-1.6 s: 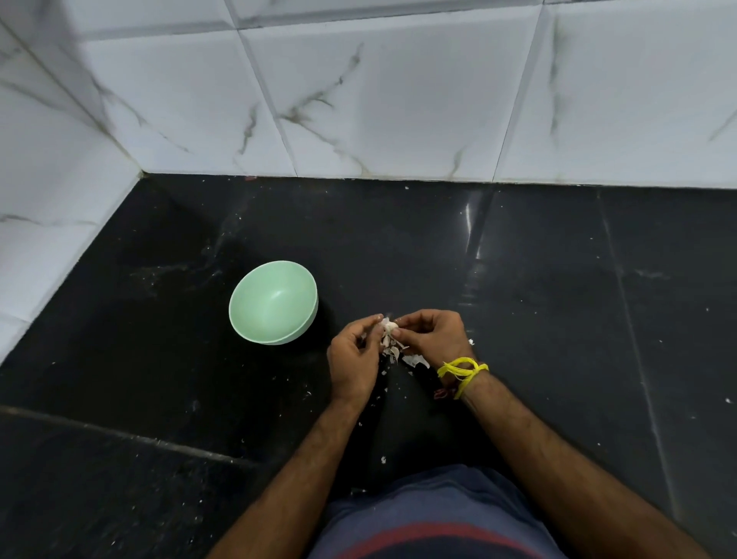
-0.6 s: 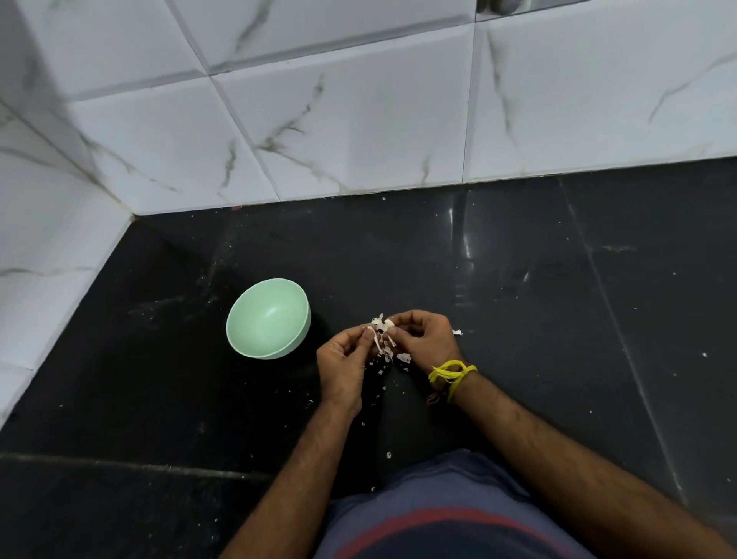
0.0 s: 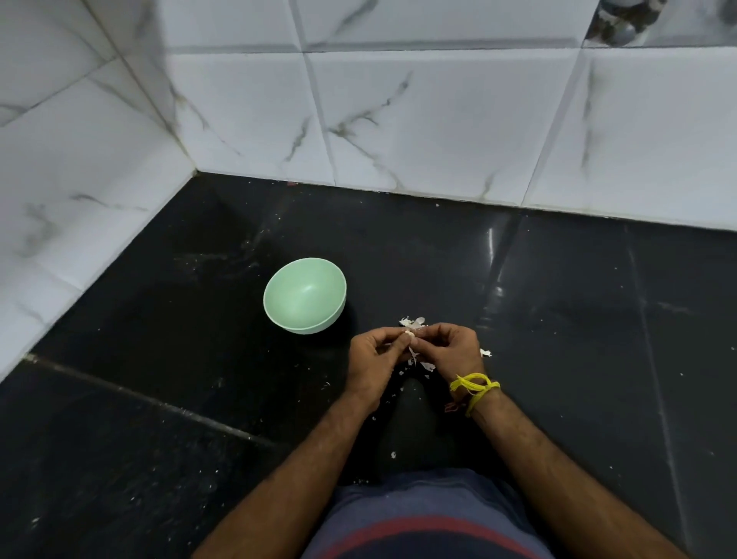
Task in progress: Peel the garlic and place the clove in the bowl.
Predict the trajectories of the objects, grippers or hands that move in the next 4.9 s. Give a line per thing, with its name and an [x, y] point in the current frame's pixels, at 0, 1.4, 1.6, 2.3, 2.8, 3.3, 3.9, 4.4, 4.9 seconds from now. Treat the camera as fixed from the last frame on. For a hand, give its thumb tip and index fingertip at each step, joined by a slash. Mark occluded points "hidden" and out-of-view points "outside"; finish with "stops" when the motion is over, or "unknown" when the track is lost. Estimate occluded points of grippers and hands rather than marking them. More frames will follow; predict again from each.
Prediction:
white garlic bulb piece: [410, 335] [405, 364] [405, 364] [406, 365] [403, 361] [402, 351] [429, 337] [408, 335] [399, 347]
left hand: [409, 339]/[410, 333] [404, 368]/[404, 366] [403, 369]/[402, 364] [400, 369]/[400, 365] [394, 359]/[394, 361] [406, 356]/[401, 346] [422, 337]/[421, 330] [397, 336]/[399, 336] [398, 350]/[395, 346]
right hand: [410, 340]/[414, 336] [409, 370]/[411, 363] [408, 369]/[404, 360] [409, 368]/[404, 363] [409, 359]/[414, 357] [430, 350]/[435, 347] [426, 343]/[427, 333] [416, 347]/[415, 330] [400, 349]/[403, 350]

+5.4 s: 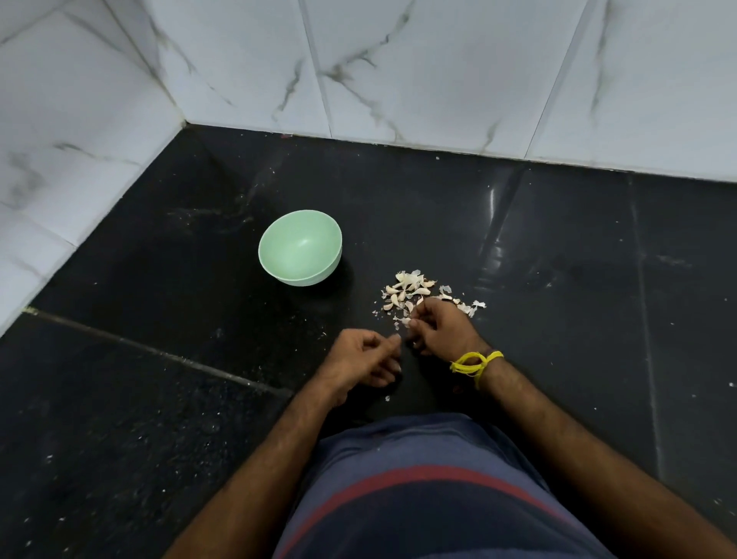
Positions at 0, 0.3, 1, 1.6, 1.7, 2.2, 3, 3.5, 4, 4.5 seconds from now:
small garlic clove: [407, 322] [386, 328] [356, 331] [402, 354] [401, 355] [400, 354] [397, 352] [397, 355] hidden hidden
left hand: [398, 338]/[398, 354] [372, 323]/[377, 333] [338, 353]/[335, 344] [371, 347]/[369, 346] [371, 348]/[369, 346] [370, 349]/[369, 348] [374, 348]/[372, 345] stops
right hand: [411, 322]/[412, 323] [396, 331]/[395, 332] [361, 336]/[365, 337] [406, 353]/[408, 354] [406, 353]/[410, 352] [407, 361]/[407, 346] [411, 351]/[406, 357] [406, 357]/[404, 360] [399, 358]/[396, 349] [403, 353]/[401, 354]

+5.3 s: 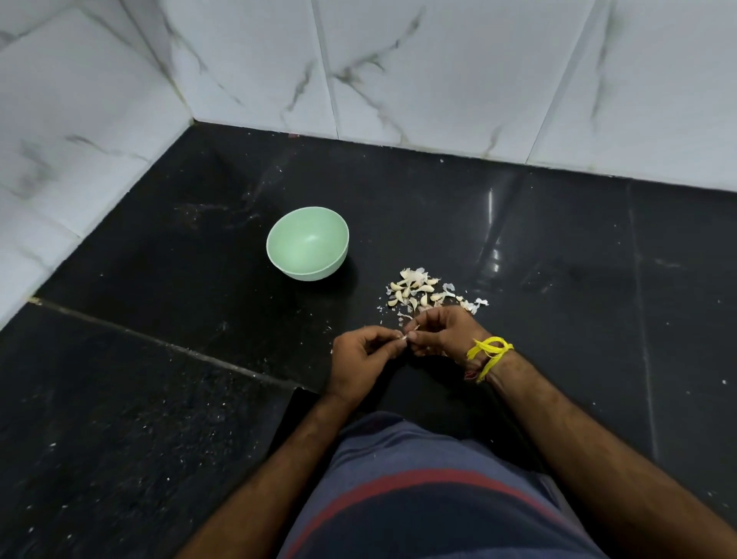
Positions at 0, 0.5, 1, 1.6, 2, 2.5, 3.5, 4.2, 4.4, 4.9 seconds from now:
small garlic clove: [404, 338] [402, 343] [389, 315] [405, 300] [410, 302] [420, 305] [401, 301] [405, 306] [400, 302] [394, 301]
left hand: [402, 345]/[401, 338] [397, 341]/[401, 342] [382, 319]/[389, 325] [401, 304]/[401, 303] [404, 309]/[404, 315] [415, 308]/[415, 310] [394, 306]/[400, 305] [401, 308]/[406, 310] [397, 306]/[396, 313] [395, 308]/[391, 315]
right hand: [410, 339]/[407, 334] [405, 344]/[398, 336] [392, 319]/[389, 315] [408, 303]/[405, 301] [411, 305]/[413, 304] [417, 305]/[410, 307] [400, 308]/[403, 303] [409, 310]/[406, 304] [401, 307]/[399, 304] [396, 306]/[398, 306]

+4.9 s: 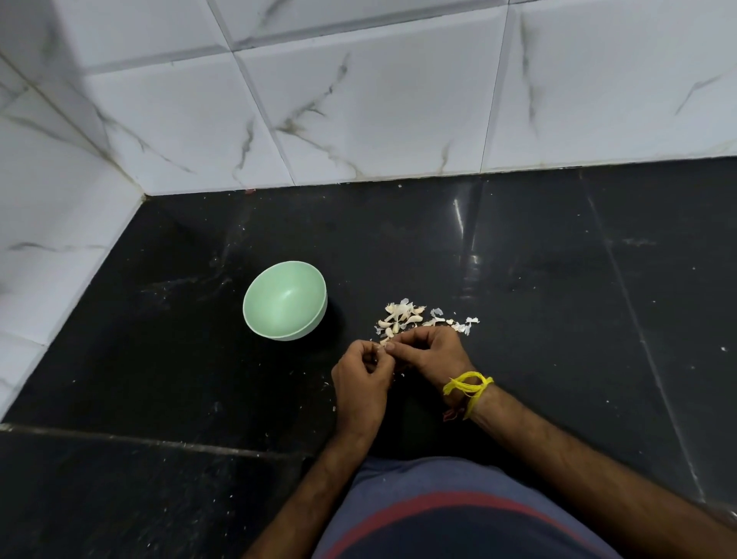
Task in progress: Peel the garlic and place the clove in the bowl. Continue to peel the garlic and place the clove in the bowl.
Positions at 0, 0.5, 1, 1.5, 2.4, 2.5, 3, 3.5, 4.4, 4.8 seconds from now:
left hand: [387, 351]/[385, 359] [385, 349]/[386, 355] [386, 356]/[384, 359] [385, 355]/[386, 359] [386, 353]/[385, 351] [386, 353]/[385, 348] [386, 353]/[375, 330] [382, 354]/[371, 325] [362, 358]/[363, 346] [332, 370]/[334, 369]
right hand: [388, 348]/[390, 347] [394, 350]/[392, 346] [388, 352]/[393, 352] [395, 352]/[393, 350] [393, 347]/[393, 346] [389, 351]/[390, 347] [388, 359]/[391, 343] [388, 356]/[395, 329] [397, 357]/[393, 339] [388, 356]/[382, 349]

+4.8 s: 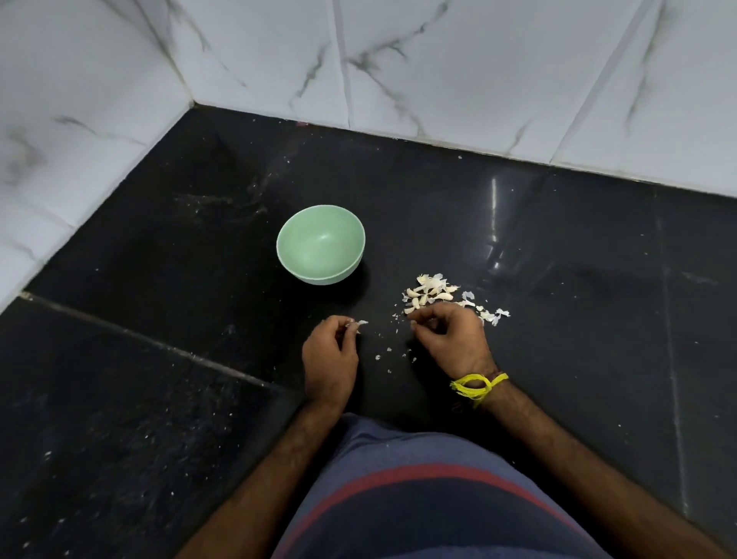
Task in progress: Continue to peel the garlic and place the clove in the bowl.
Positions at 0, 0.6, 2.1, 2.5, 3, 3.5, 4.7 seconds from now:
small garlic clove: [412, 323] [325, 245] [317, 249] stops
left hand: [353, 325]/[354, 324] [329, 319]/[335, 323] [374, 319]/[373, 316] [373, 319]/[371, 315] [373, 318]/[373, 314] [372, 331]/[375, 325] [371, 331]/[374, 326]
right hand: [414, 325]/[410, 318] [322, 249]/[322, 247] [433, 303]/[430, 300] [405, 308]/[408, 305] [417, 339]/[414, 337] [407, 348]/[401, 352] [404, 363]/[404, 335]

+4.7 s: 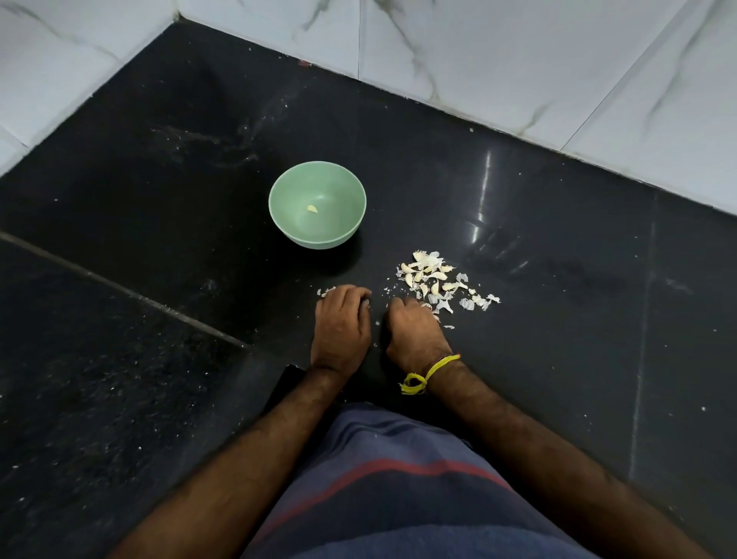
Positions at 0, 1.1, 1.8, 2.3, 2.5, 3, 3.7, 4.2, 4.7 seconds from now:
small garlic clove: hidden hidden [405, 303] [410, 304] [410, 300] [392, 290] [398, 295] [397, 302] [398, 303]
left hand: [361, 303]/[365, 297] [366, 303]/[371, 300] [400, 307]/[405, 295] [401, 305]/[407, 305] [401, 301]/[405, 304] [385, 292]/[387, 296] [386, 292]/[386, 279] [387, 307]/[395, 305] [394, 309]/[395, 308]
right hand: [391, 338]/[394, 310] [388, 326]/[390, 306] [407, 300]/[409, 298] [415, 305]/[414, 303] [415, 300]/[413, 298] [397, 294]/[396, 290] [405, 305]/[397, 293] [400, 307]/[396, 302] [400, 305]/[396, 301]

